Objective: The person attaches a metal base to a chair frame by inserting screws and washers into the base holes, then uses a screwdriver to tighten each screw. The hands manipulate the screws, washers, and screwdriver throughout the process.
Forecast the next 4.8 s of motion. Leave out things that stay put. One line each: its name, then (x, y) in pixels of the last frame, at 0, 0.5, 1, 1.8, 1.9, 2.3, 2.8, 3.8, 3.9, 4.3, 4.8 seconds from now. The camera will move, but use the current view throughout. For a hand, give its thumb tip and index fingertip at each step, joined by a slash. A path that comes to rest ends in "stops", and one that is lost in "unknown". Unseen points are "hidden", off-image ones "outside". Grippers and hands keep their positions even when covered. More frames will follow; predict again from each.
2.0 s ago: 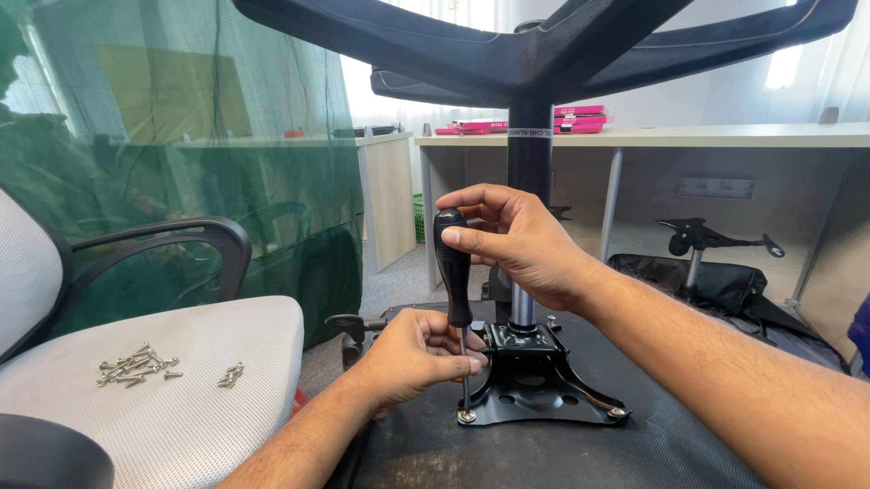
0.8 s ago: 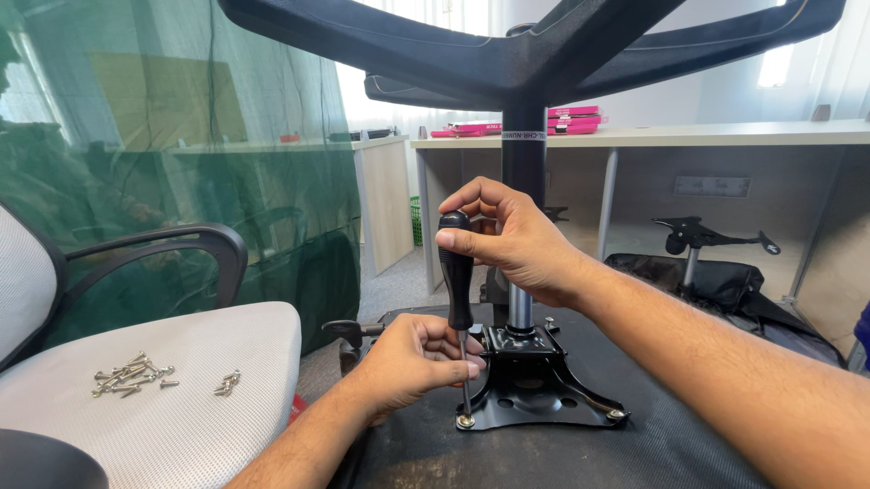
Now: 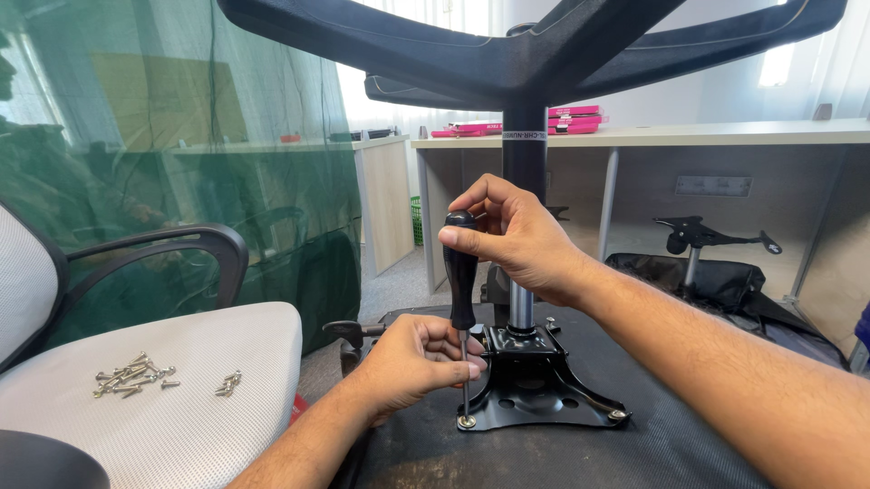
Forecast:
right hand: (448, 234)/(452, 218) (453, 224)/(445, 213) (453, 220)/(433, 210) (444, 226)/(440, 213) (449, 227)/(438, 207) (458, 231)/(440, 201) (452, 233)/(435, 210) (462, 239)/(444, 212) (458, 240)/(444, 213) (451, 243)/(447, 212) (466, 240)/(457, 204)

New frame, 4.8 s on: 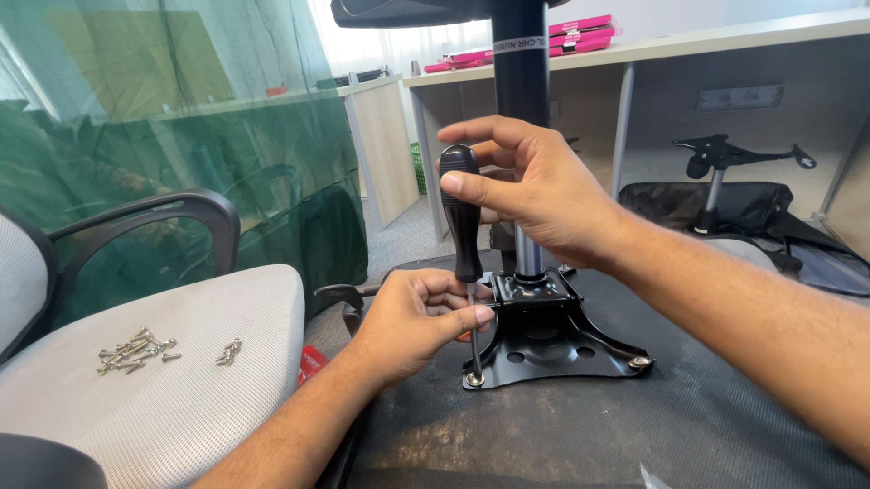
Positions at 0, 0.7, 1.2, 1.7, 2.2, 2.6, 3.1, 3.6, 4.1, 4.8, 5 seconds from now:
black-handled screwdriver: (468, 258) (614, 228) (619, 243) stops
left hand: (487, 313)/(488, 297) (646, 282)/(620, 275) (648, 293)/(629, 285) (648, 295)/(634, 280) (640, 294)/(628, 278) (643, 316)/(638, 304) (647, 320)/(643, 308) stops
right hand: (452, 181)/(441, 141) (611, 116)/(575, 107) (623, 137)/(584, 130) (635, 133)/(594, 124) (623, 138)/(595, 129) (638, 128)/(614, 125) (634, 137)/(609, 127) (633, 129)/(608, 126) (610, 136)/(601, 123) (634, 140)/(608, 129) (622, 139)/(606, 125)

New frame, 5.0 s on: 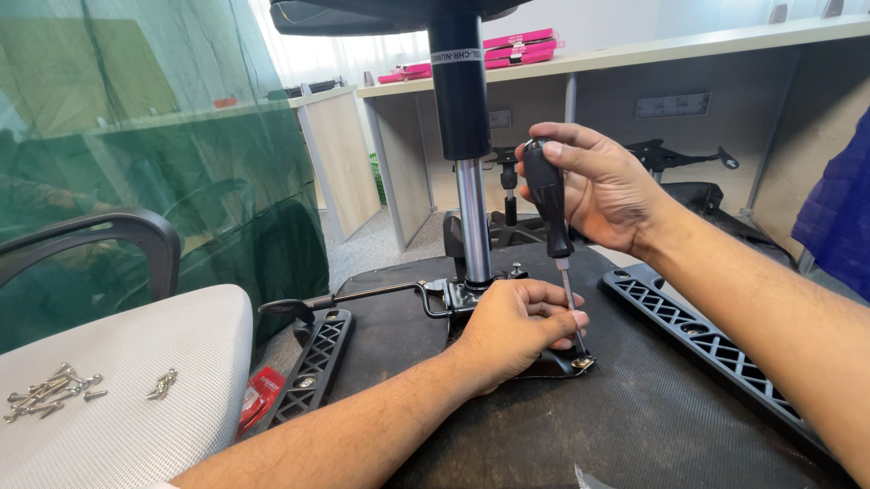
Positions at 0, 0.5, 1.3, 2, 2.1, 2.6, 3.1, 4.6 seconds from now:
right hand: (550, 143)/(536, 129) (550, 146)/(529, 131) (553, 141)/(542, 130) (545, 149)/(512, 138) (543, 150)/(510, 139) (542, 153)/(529, 134) (542, 155)/(521, 136) (536, 159)/(527, 135)

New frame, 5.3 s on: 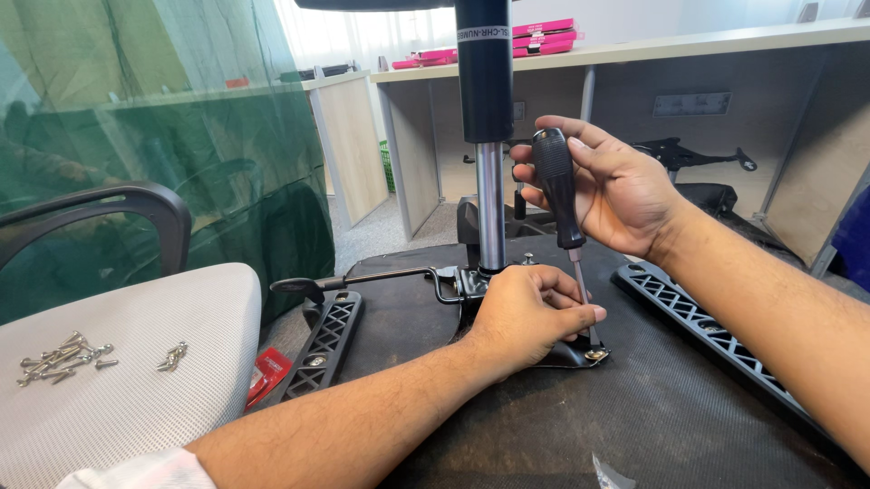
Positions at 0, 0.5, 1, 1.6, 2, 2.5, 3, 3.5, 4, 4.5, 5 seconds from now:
right hand: (578, 132)/(539, 119) (561, 141)/(546, 125) (564, 126)/(547, 124) (563, 128)/(544, 126) (536, 147)/(533, 126) (556, 133)/(533, 122) (561, 136)/(538, 126) (545, 143)/(533, 128) (554, 151)/(543, 126) (582, 119)/(549, 120) (588, 126)/(556, 126)

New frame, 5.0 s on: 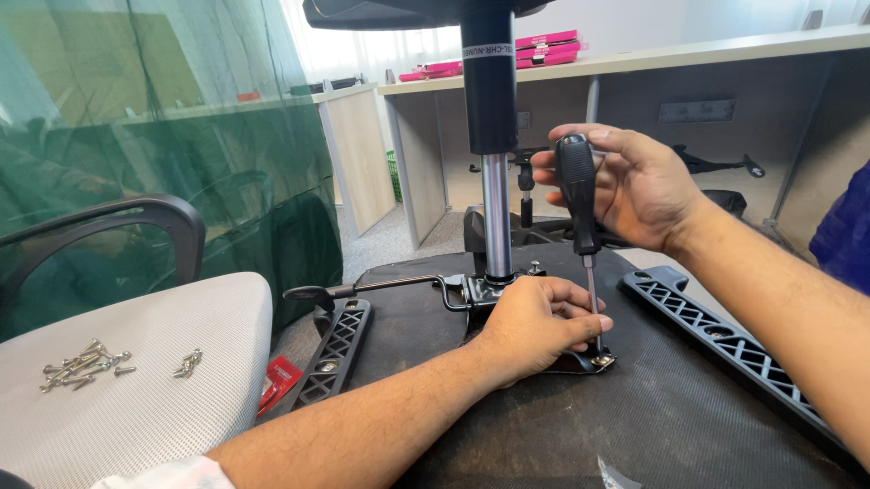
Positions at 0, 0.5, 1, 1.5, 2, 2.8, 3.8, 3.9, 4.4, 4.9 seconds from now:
black-handled screwdriver: (586, 239) (588, 238) (587, 238) (580, 240) (574, 240) (566, 243) (578, 192) (579, 199) (557, 170) (537, 174)
left hand: (608, 325)/(601, 315) (609, 324)/(604, 314) (605, 325)/(600, 316) (602, 325)/(600, 315) (601, 323)/(597, 319) (601, 325)/(599, 314) (508, 236)/(505, 237) (493, 230)/(479, 230) (469, 217)/(486, 224) (523, 203)/(517, 191)
right hand: (592, 136)/(560, 136) (582, 136)/(561, 133) (592, 127)/(567, 130) (569, 147)/(564, 138) (573, 143)/(551, 138) (539, 170)/(534, 147) (580, 147)/(614, 104) (581, 156)/(617, 115) (564, 121)/(581, 98) (526, 135)/(544, 112)

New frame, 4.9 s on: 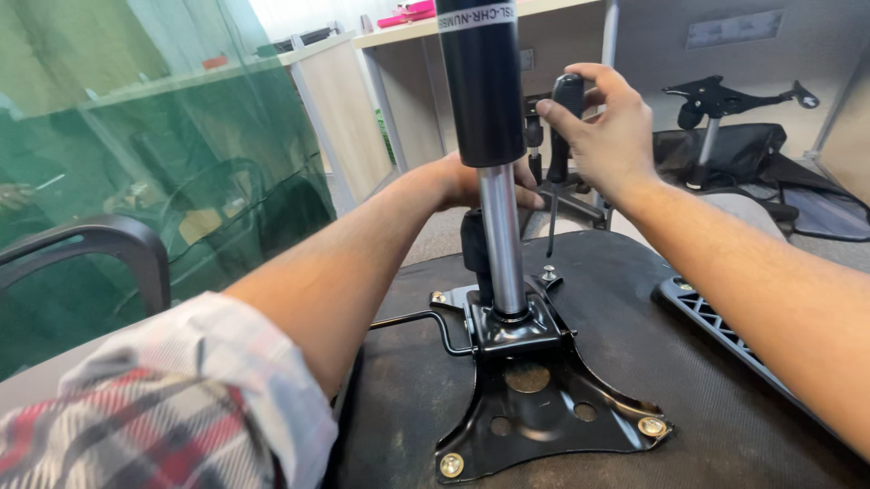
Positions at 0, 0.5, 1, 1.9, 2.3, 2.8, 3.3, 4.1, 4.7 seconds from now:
black-handled screwdriver: (559, 163) (543, 174) (539, 172) (533, 173) (532, 174) (545, 176) (538, 174) (531, 174) (531, 176)
left hand: (541, 204)/(531, 184) (551, 204)/(528, 201) (545, 197)/(534, 193) (543, 197)/(527, 202) (543, 198)/(528, 203) (551, 199)/(532, 203) (549, 193)/(537, 195) (517, 229)/(494, 189) (504, 222)/(479, 177)
right hand: (544, 111)/(568, 74) (528, 122)/(550, 88) (533, 110)/(544, 85) (525, 107)/(513, 83) (532, 97)/(515, 87) (538, 107)/(554, 93) (538, 104)/(531, 89) (529, 113)/(529, 87) (514, 111)/(532, 92)

